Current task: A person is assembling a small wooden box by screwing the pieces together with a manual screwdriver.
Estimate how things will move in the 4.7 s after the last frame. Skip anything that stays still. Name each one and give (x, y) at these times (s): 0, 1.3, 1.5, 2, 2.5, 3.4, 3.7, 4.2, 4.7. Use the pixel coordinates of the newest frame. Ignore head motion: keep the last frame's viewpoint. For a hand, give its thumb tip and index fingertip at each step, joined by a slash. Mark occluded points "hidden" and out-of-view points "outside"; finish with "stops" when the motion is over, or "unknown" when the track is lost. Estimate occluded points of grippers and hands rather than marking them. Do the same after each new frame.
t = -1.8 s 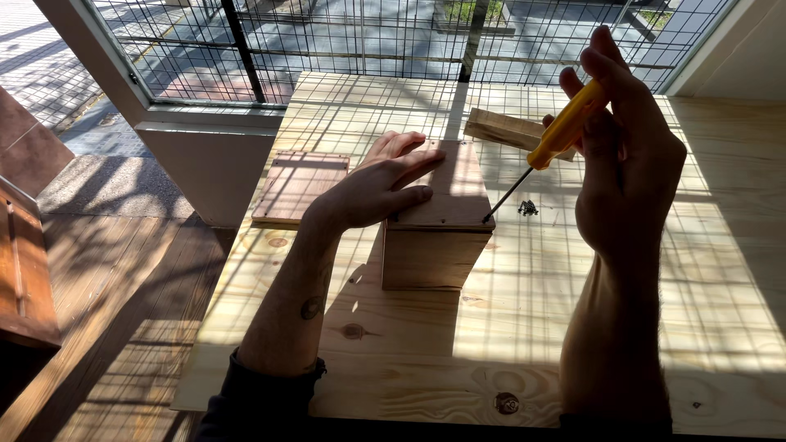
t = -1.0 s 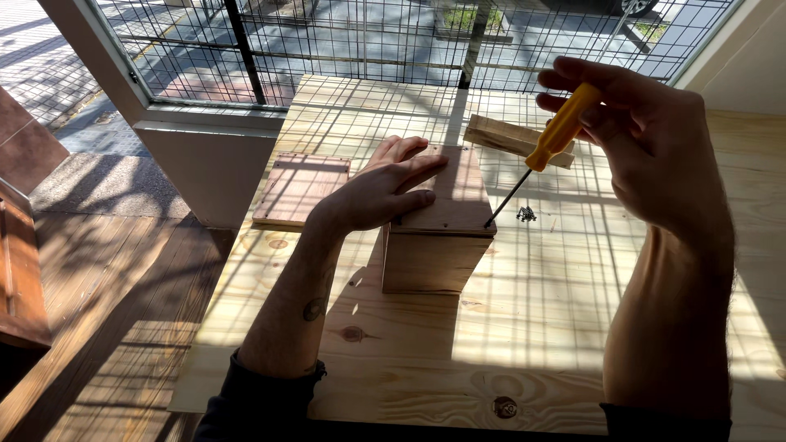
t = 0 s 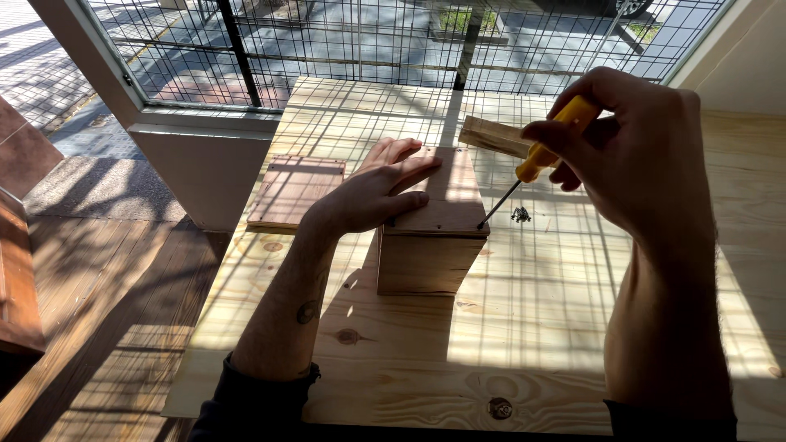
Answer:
yellow-handled screwdriver: (543, 151) (536, 144) (540, 148) (531, 148) (539, 152) (538, 148) (531, 146) (512, 145) (433, 140)
left hand: (427, 199)/(439, 162) (429, 198)/(441, 161) (427, 198)/(439, 161) (426, 199)/(439, 162) (428, 198)/(440, 160) (428, 199)/(440, 162) (428, 199)/(439, 162) (420, 176)/(439, 162) (412, 177)/(429, 175)
right hand: (519, 126)/(556, 131) (550, 124)/(537, 86) (546, 136)/(546, 101) (562, 115)/(526, 82) (548, 115)/(534, 81) (559, 136)/(537, 77) (530, 135)/(526, 97) (522, 114)/(547, 75) (432, 112)/(440, 71)

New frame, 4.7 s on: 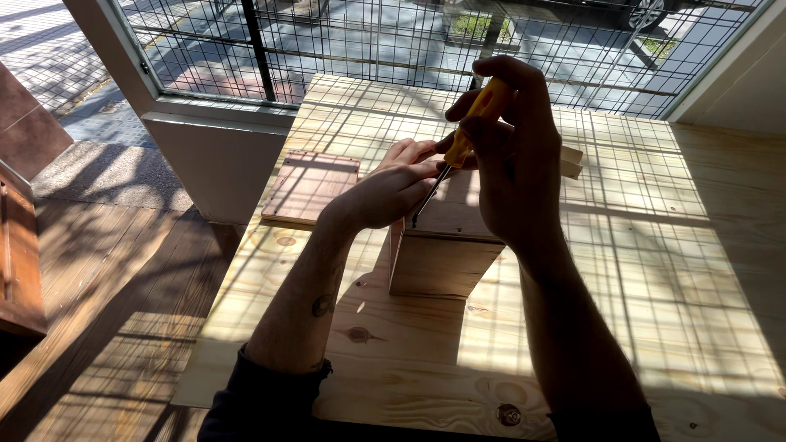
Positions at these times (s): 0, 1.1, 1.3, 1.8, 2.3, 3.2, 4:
yellow-handled screwdriver: (467, 141) (428, 139) (429, 140) (420, 139) (426, 133) (406, 135) (416, 139)
left hand: (432, 178)/(448, 178) (434, 180)/(447, 189) (436, 183)/(457, 180) (412, 124)/(437, 102) (451, 123)/(443, 82) (437, 104)/(415, 64) (425, 115)/(425, 62)
right hand: (469, 113)/(479, 73) (429, 108)/(418, 54) (438, 118)/(419, 53) (386, 126)/(415, 64) (404, 164)/(442, 80) (444, 261)/(437, 178) (445, 261)/(438, 178)

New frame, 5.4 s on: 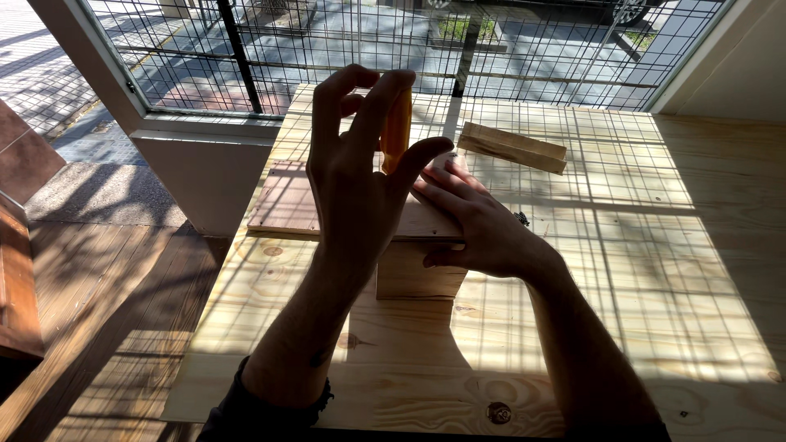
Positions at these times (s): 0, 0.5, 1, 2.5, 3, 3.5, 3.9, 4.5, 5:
yellow-handled screwdriver: (394, 142) (391, 133) (391, 129) (380, 135) (374, 138) (366, 143) (386, 145) (381, 153) (375, 152)
left hand: (449, 134)/(406, 78) (404, 117)/(405, 77) (388, 124)/(399, 65) (409, 121)/(390, 75) (417, 122)/(386, 89) (409, 120)/(369, 83) (389, 122)/(397, 76) (376, 123)/(390, 82) (378, 109)/(371, 73)

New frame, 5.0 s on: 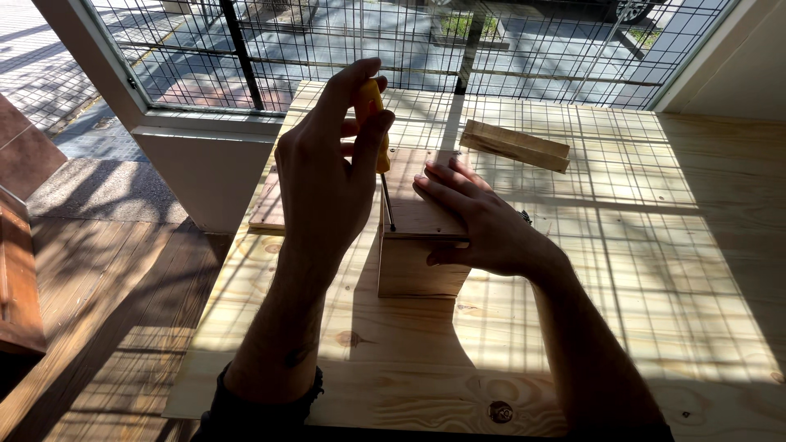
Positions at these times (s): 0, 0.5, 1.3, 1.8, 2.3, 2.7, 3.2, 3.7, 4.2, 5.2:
yellow-handled screwdriver: (381, 150) (503, 151) (505, 192) (548, 193) (550, 192) (492, 190) (490, 199) (451, 222) (505, 211) (537, 176)
small wooden box: (430, 228) (430, 228) (434, 228) (459, 218) (461, 217) (434, 228) (389, 220) (373, 222) (442, 230) (453, 230)
left hand: (384, 106)/(377, 70) (488, 205)/(480, 213) (396, 157)/(387, 202) (398, 159)/(398, 185) (410, 162)/(398, 186) (403, 152)/(388, 189) (346, 165)/(351, 192) (307, 185)/(309, 190) (373, 220)/(366, 219) (356, 200)/(352, 199)
right hand: (428, 262)/(418, 181) (585, 180)/(472, 139) (472, 198)/(481, 168) (523, 211)/(520, 168) (522, 209)/(520, 171) (474, 192)/(476, 203) (469, 206)/(469, 201) (442, 235)/(443, 181) (496, 225)/(492, 186) (503, 168)/(509, 172)

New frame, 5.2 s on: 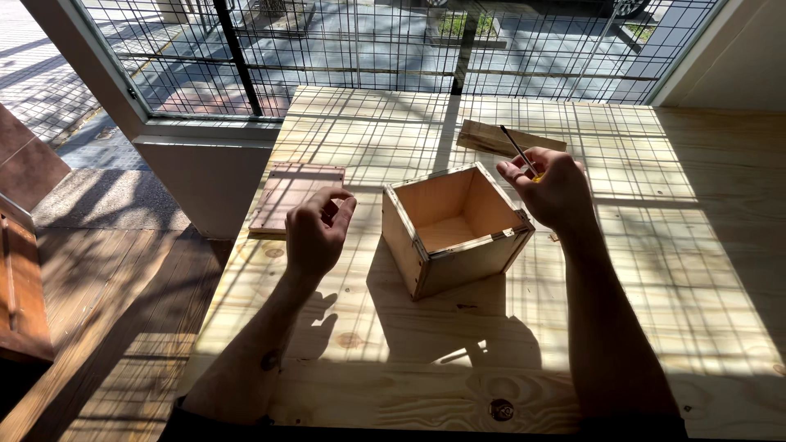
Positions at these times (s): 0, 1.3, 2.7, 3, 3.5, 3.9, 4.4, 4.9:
yellow-handled screwdriver: (534, 174) (477, 200) (513, 191) (508, 192) (499, 197) (501, 192) (486, 199) (491, 199)
small wooden box: (452, 230) (420, 247) (421, 263) (421, 263) (421, 263) (418, 270) (423, 258) (421, 258)
square plywood panel: (290, 196) (306, 204) (371, 183) (400, 219) (406, 221) (404, 211) (409, 196) (409, 199)
left hand: (355, 201)/(351, 200) (327, 195)/(330, 183) (325, 227)/(338, 171) (358, 280)/(372, 208) (349, 263)/(377, 188) (362, 261)/(334, 152) (370, 219)/(351, 182) (380, 237)/(345, 156)
right hand: (500, 167)/(506, 171) (454, 222)/(445, 208) (489, 171)/(480, 171) (485, 174)/(478, 176) (478, 192)/(472, 190) (486, 189)/(487, 209) (470, 200)/(473, 213) (470, 203)/(471, 214)

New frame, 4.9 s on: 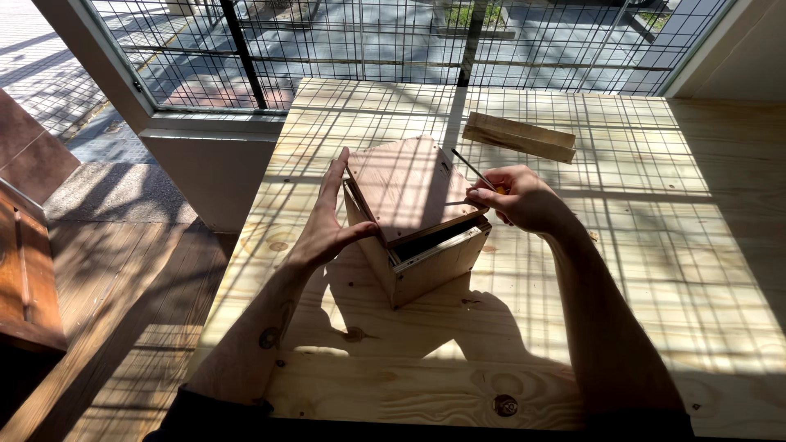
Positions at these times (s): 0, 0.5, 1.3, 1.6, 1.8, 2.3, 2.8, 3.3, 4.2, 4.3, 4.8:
yellow-handled screwdriver: (495, 189) (496, 196) (512, 198) (507, 191) (520, 182) (518, 189) (515, 190) (512, 189) (495, 194) (480, 193) (514, 246)
small wooden box: (420, 248) (428, 251) (420, 252) (407, 263) (408, 257) (425, 251) (429, 251) (430, 250) (418, 216) (412, 206) (407, 149)
square plywood panel: (410, 189) (415, 202) (410, 203) (411, 209) (420, 202) (432, 196) (433, 195) (434, 194) (419, 164) (412, 154) (422, 209)
left hand: (382, 228)/(346, 147) (389, 250)/(344, 153) (372, 242)/(327, 154) (350, 232)/(325, 161) (360, 242)/(348, 176) (384, 245)/(355, 229) (393, 239)/(367, 184) (391, 238)/(369, 189) (403, 220)/(358, 167) (388, 198)/(355, 159) (370, 266)/(353, 220)
right hand: (473, 194)/(474, 204) (476, 209)/(478, 216) (472, 224)/(471, 171) (477, 241)/(475, 142) (491, 204)/(498, 145) (481, 189)/(488, 170) (479, 193)/(484, 170) (482, 192)/(488, 168) (467, 192)/(475, 172) (446, 188)/(460, 162) (463, 252)/(478, 199)

